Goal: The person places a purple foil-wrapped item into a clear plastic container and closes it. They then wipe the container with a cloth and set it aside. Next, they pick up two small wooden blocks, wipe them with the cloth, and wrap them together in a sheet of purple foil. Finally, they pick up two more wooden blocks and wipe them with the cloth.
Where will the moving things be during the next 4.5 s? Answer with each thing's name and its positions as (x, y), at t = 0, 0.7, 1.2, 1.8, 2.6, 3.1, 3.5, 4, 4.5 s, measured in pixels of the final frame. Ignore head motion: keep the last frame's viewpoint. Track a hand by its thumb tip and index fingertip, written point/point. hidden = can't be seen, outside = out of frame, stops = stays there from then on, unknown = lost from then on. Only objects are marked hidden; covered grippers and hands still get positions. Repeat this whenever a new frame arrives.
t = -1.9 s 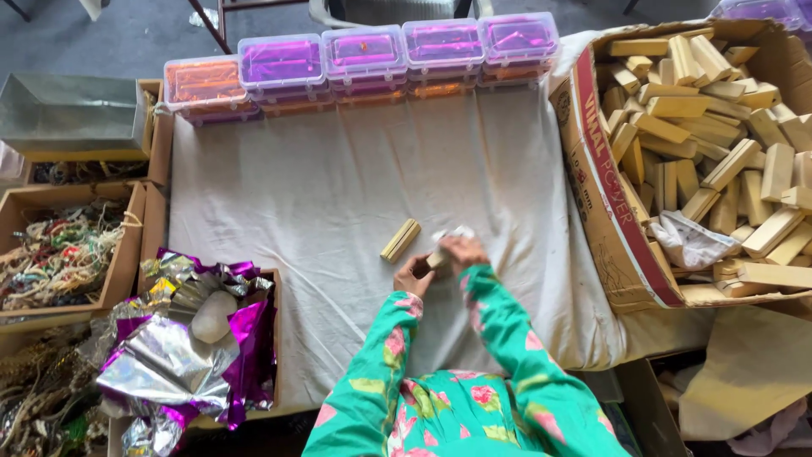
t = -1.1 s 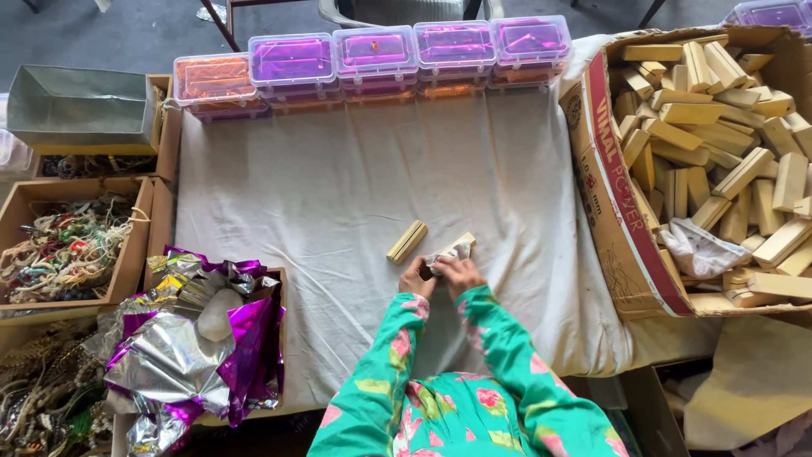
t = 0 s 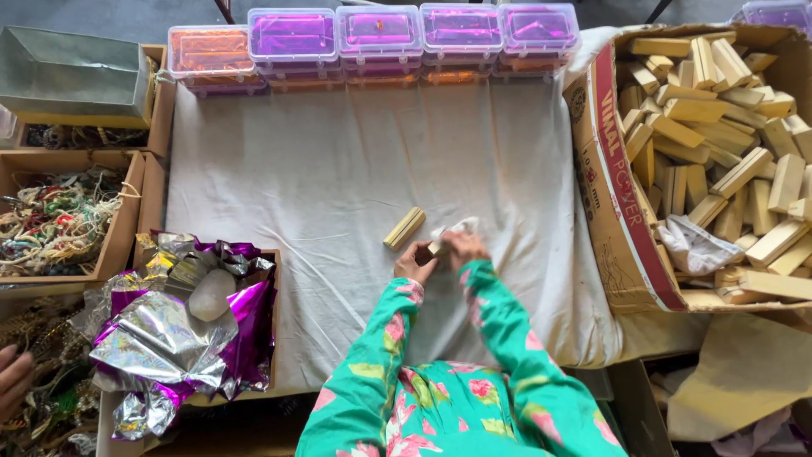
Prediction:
small wooden block: (436, 249) (445, 244) (451, 237) (454, 241) (444, 250) (442, 253) (444, 247) stops
white wiping cloth: (458, 230) (472, 227) (458, 246) (460, 249) (468, 232) (460, 235) (469, 228) stops

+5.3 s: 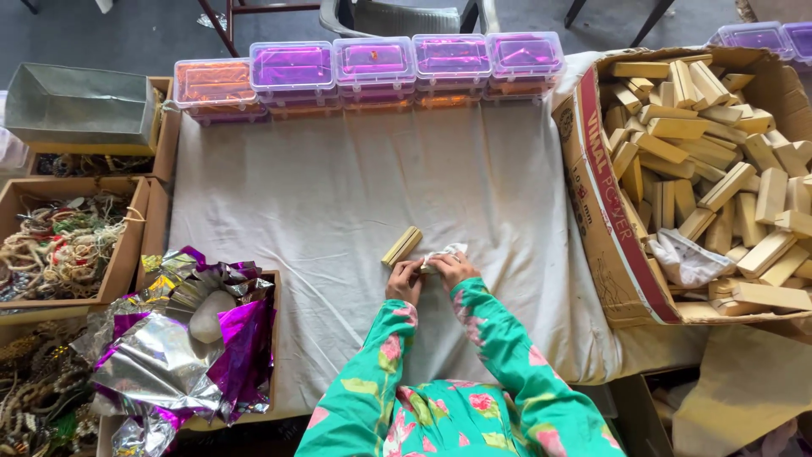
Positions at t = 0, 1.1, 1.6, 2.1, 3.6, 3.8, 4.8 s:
small wooden block: (429, 265) (446, 261) (455, 262) (450, 264) (436, 262) (432, 269) (417, 274)
small wooden block: (402, 246) (402, 246) (403, 247) (438, 265) (434, 256) (432, 262) (416, 268)
white wiping cloth: (448, 253) (507, 241) stops
left hand: (421, 277)/(422, 258) (410, 271)/(407, 256) (403, 266)/(390, 255) (437, 285)/(429, 268) (420, 271)/(418, 252) (415, 275)/(415, 250) (411, 278)/(400, 237)
right hand: (446, 269)/(435, 259) (446, 273)/(447, 256) (452, 275)/(458, 254) (449, 264)/(450, 256) (449, 267)/(443, 247) (449, 275)/(440, 254) (447, 277)/(446, 236)

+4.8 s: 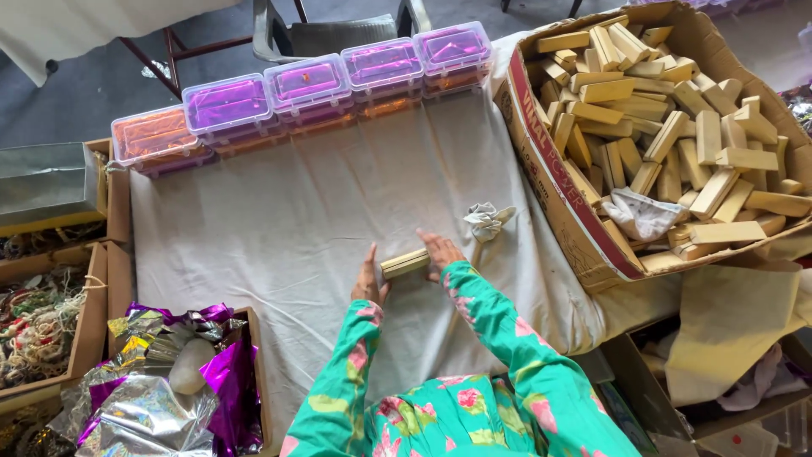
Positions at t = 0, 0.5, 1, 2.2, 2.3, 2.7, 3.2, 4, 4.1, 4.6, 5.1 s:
purple and silver foil sheet: hidden hidden hidden hidden hidden hidden hidden (207, 367) (227, 354) (232, 338) (186, 388)
smooth grey stone: (192, 367) (192, 367) (192, 367) (192, 367) (192, 367) (192, 367) (159, 378) (125, 386) (132, 384) (153, 381) (96, 391)
left hand: (391, 284)/(372, 246) (392, 386)/(391, 371) (145, 413)/(135, 412) (190, 449)/(175, 442) (180, 449)/(173, 447) (171, 425)/(163, 427) (189, 392)/(136, 385) (158, 383)/(113, 383) (165, 383)/(118, 385) (182, 391)/(129, 372) (139, 390)/(71, 390)
right hand: (427, 277)/(418, 237) (463, 323)/(463, 295) (440, 307)/(442, 273) (237, 419)/(218, 416) (236, 420)/(217, 416) (222, 414)/(193, 414) (224, 415)/(191, 417) (261, 345)/(252, 341) (281, 324)/(278, 320) (277, 327)/(270, 321) (236, 374)/(230, 369)

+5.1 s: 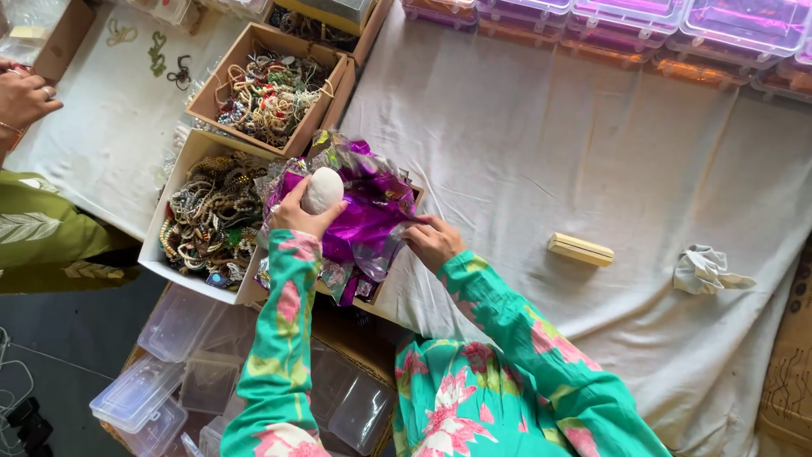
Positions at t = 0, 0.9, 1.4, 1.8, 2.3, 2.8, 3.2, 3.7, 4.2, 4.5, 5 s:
small wooden block: (580, 253) (580, 253) (580, 253) (580, 253) (580, 253) (589, 256) (595, 258) (603, 260) (610, 259) (647, 256) (587, 257)
small wooden block: (582, 245) (582, 245) (582, 245) (582, 245) (582, 245) (592, 248) (598, 250) (605, 253) (615, 251) (638, 249) (592, 249)
purple and silver foil sheet: (370, 226) (398, 203) (413, 224) (503, 192) (547, 230) (544, 228) (548, 221) (531, 210) (544, 172) (565, 206) (590, 220)
smooth grey stone: (322, 190) (361, 201) (349, 201) (349, 197) (357, 211) stops
left hand: (344, 206)/(309, 177) (375, 218)/(353, 183) (363, 216)/(341, 186) (359, 213)/(341, 182) (473, 239)/(471, 207) (519, 258)/(520, 253) (537, 245)/(538, 228) (513, 227)/(514, 202) (546, 212)/(542, 203) (583, 267)/(589, 260) (573, 318)/(588, 291)
right hand: (406, 241)/(404, 234) (419, 235)/(416, 224) (455, 240)/(454, 240) (562, 240)/(564, 239) (579, 279)/(576, 267) (599, 287)/(612, 252) (603, 276)/(603, 251) (606, 273)/(621, 233) (609, 272)/(619, 247) (631, 268)/(646, 250) (594, 273)/(595, 243)

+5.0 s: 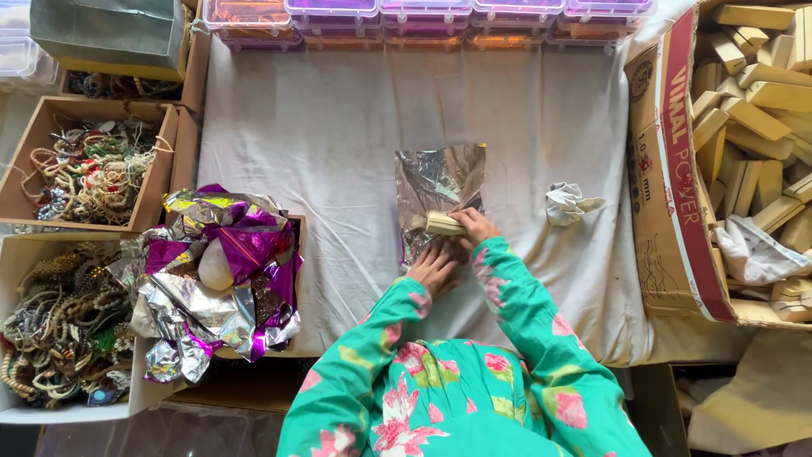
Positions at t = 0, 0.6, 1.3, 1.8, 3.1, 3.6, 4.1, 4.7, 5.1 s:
small wooden block: (445, 227) (440, 247) (449, 241) (455, 242) (459, 230) hidden hidden hidden hidden
small wooden block: (447, 220) (440, 240) (448, 232) (453, 230) (458, 223) (451, 220) (449, 219) (461, 217) (454, 217)
left hand: (457, 283)/(459, 257) (409, 270)/(405, 266) (435, 251)/(430, 225) (439, 254)/(439, 225) (440, 241)/(438, 223) (430, 233)/(420, 208) (394, 240)/(388, 223) (450, 225)/(444, 219) (446, 225)/(441, 220)
right hand: (458, 239)/(449, 215) (449, 260)/(438, 233) (477, 255)/(471, 219) (465, 251)/(460, 220) (457, 249)/(462, 215) (459, 233)/(459, 217) (459, 233)/(460, 217) (474, 221)/(482, 202) (443, 243)/(449, 201)

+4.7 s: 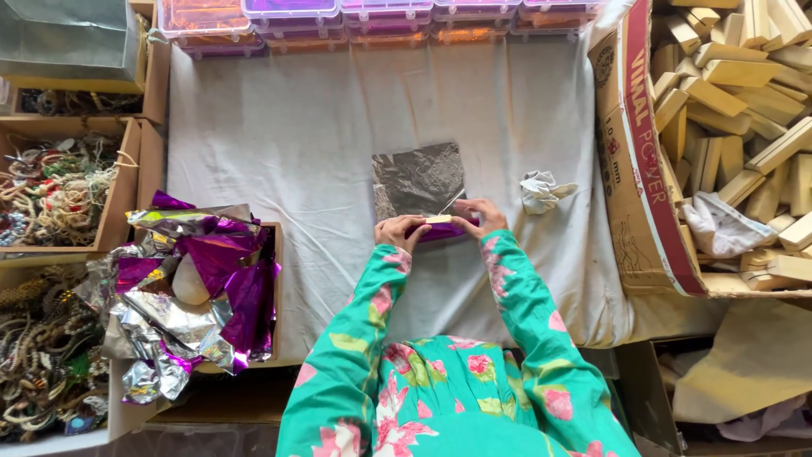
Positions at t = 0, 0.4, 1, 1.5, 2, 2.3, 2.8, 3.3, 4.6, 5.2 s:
left hand: (429, 227)/(422, 221) (424, 227)/(419, 222) (428, 249)/(424, 242) (416, 240)/(419, 224) (414, 236)/(415, 220) (411, 233)/(415, 213) (409, 238)/(415, 215) (423, 232)/(414, 202) (416, 236)/(420, 204) (411, 241)/(413, 209)
right hand: (452, 221)/(459, 202) (423, 245)/(426, 203) (430, 242)/(428, 215) (427, 240)/(426, 217) (423, 240)/(426, 214) (438, 234)/(431, 212) (437, 235)/(427, 213) (438, 232)/(426, 211) (433, 232)/(432, 204) (439, 232)/(430, 205)

